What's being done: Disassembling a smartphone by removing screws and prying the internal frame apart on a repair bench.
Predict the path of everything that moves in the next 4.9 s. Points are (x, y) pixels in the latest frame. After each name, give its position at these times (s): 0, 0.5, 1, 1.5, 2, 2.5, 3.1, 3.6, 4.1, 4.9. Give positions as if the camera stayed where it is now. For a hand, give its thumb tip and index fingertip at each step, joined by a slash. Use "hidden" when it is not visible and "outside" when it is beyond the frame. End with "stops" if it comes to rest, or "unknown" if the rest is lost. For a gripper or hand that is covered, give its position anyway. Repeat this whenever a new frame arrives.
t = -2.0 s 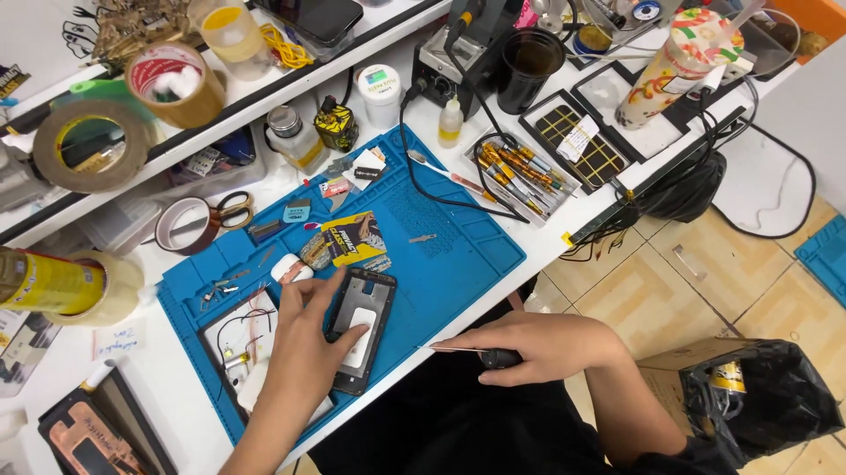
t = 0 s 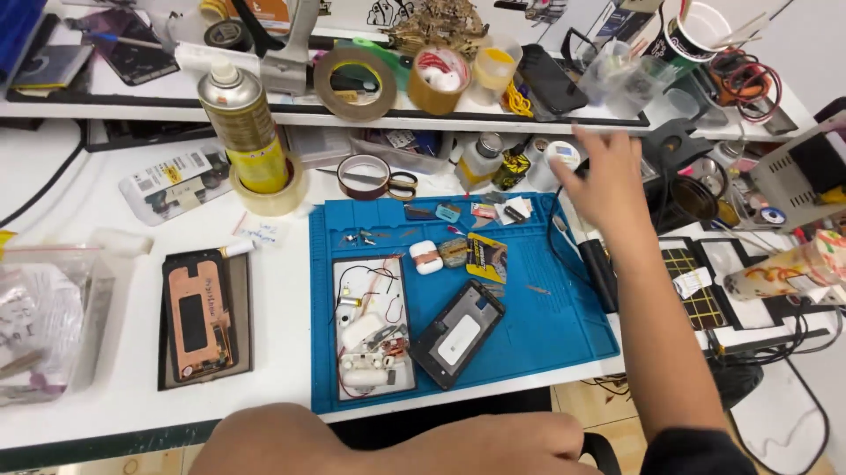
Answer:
black smartphone: (551, 79) (535, 81) (601, 106) (464, 203) (466, 201) (463, 200) (463, 203) (465, 205) (468, 211) (467, 217)
right hand: (556, 159)/(578, 127) (516, 90)/(564, 76) (599, 104)/(592, 107) (470, 217)/(472, 168) (472, 264)/(473, 163) (476, 233)/(475, 165) (471, 236)/(471, 168) (474, 222)/(474, 167) (474, 211)/(472, 178) (503, 186)/(493, 173)

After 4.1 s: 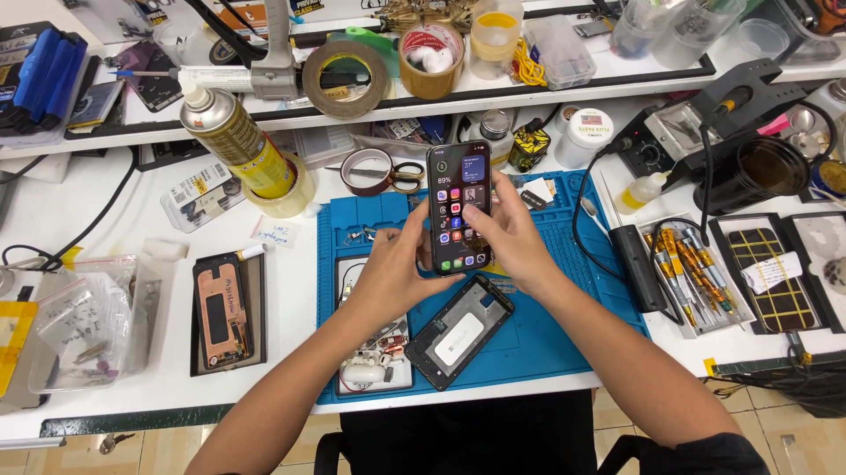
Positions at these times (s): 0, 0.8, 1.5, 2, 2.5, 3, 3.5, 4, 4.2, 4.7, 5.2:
black smartphone: (460, 207) (462, 213) (461, 213) (462, 214) (467, 218) (470, 221) (469, 217) (470, 219) (470, 219) (449, 196) (448, 199)
right hand: (465, 208)/(467, 170) (497, 177)/(493, 161) (495, 178)/(490, 161) (499, 176)/(489, 160) (505, 174)/(489, 168) (511, 170)/(495, 185) (511, 170)/(492, 176) (511, 172)/(493, 178) (513, 171)/(493, 174) (465, 242)/(473, 146) (467, 247)/(473, 145)

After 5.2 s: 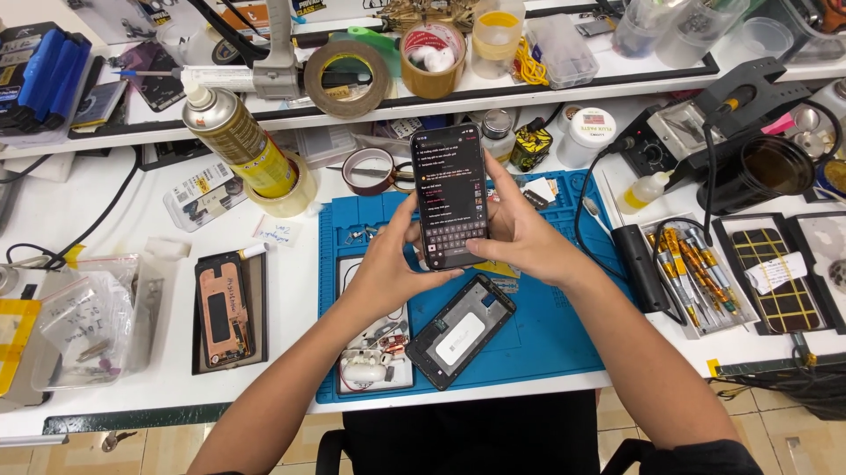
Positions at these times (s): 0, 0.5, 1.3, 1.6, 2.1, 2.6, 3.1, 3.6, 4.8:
right hand: (470, 245)/(475, 143) (461, 245)/(472, 144) (469, 240)/(473, 144) (462, 236)/(471, 144) (472, 225)/(475, 145) (472, 226)/(474, 149) (463, 260)/(474, 144) (477, 236)/(474, 145) (474, 232)/(473, 144)

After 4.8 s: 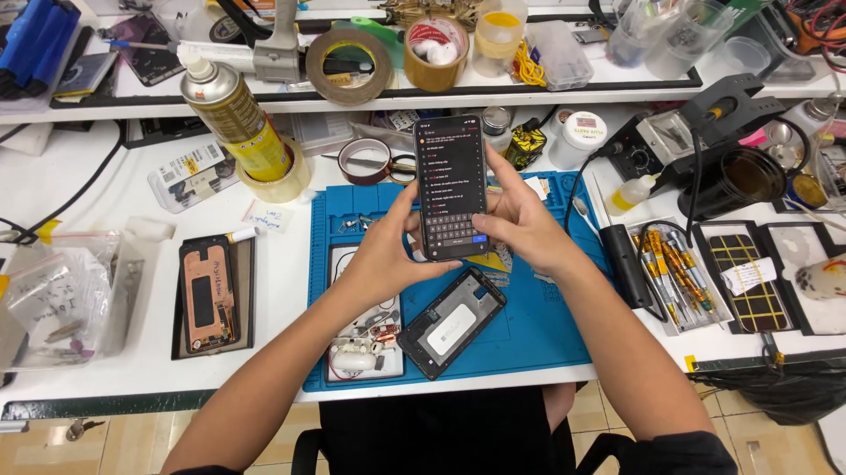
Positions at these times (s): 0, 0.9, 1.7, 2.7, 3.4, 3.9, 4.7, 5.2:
black smartphone: (452, 187) (452, 189) (473, 211) (462, 202) stops
left hand: (462, 267)/(431, 171) (460, 269)/(432, 175) (456, 281)/(451, 195) (457, 279)/(431, 179) (459, 275)/(423, 176) (459, 273)/(425, 171) (459, 276)/(432, 181) (458, 274)/(431, 178)
right hand: (471, 220)/(474, 134) (462, 229)/(476, 139) (498, 173)/(499, 174) (494, 180)/(488, 166) (491, 183)/(483, 161) (480, 193)/(484, 156) (456, 217)/(487, 163) (469, 203)/(486, 161)

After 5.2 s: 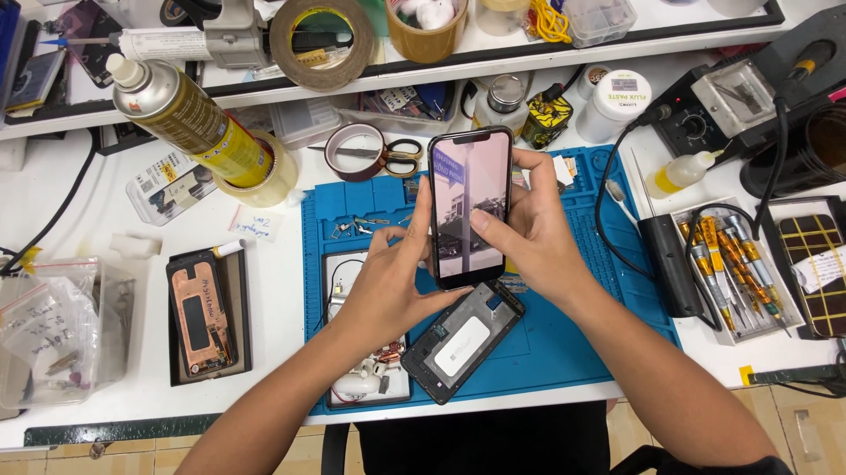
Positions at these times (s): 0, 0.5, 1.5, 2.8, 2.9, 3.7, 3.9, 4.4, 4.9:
black smartphone: (469, 207) (465, 205) (457, 197) (458, 198) (456, 199) (455, 197) (455, 199) (460, 197) (465, 194)
left hand: (466, 290)/(425, 184) (468, 287)/(421, 175) (469, 288)/(400, 171) (471, 290)/(407, 174) (471, 287)/(407, 173) (470, 287)/(402, 173) (467, 284)/(404, 174) (470, 285)/(409, 178) (466, 283)/(411, 181)
right hand: (473, 214)/(494, 156) (480, 211)/(492, 151) (497, 195)/(492, 142) (493, 208)/(493, 146) (483, 218)/(490, 140) (481, 219)/(490, 132) (458, 253)/(493, 132) (464, 239)/(499, 132) (475, 234)/(506, 133)

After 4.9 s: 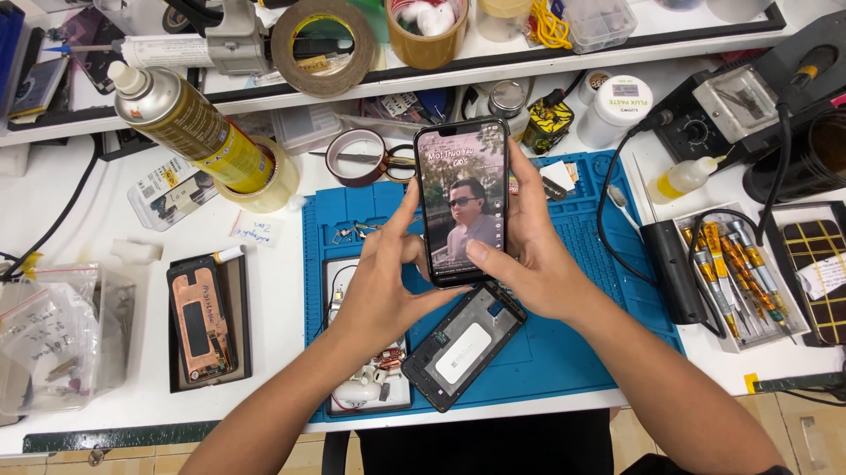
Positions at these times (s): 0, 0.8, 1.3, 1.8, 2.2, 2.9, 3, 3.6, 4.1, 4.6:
black smartphone: (463, 202) (464, 205) (460, 206) (466, 210) (465, 212) (477, 201) (518, 176) (567, 202) (556, 207) (492, 226)
left hand: (465, 291)/(409, 190) (462, 290)/(413, 194) (463, 289)/(410, 193) (462, 292)/(418, 201) (470, 307)/(422, 207) (472, 324)/(444, 217) (464, 303)/(448, 215) (447, 272)/(457, 241) (444, 273)/(456, 247) (484, 336)/(449, 212)
right hand: (472, 243)/(504, 142) (466, 247)/(500, 148) (465, 250)/(498, 147) (460, 252)/(500, 151) (452, 264)/(494, 151) (451, 251)/(480, 155) (480, 226)/(536, 126) (534, 235)/(597, 171) (523, 231)/(598, 168) (448, 262)/(530, 162)

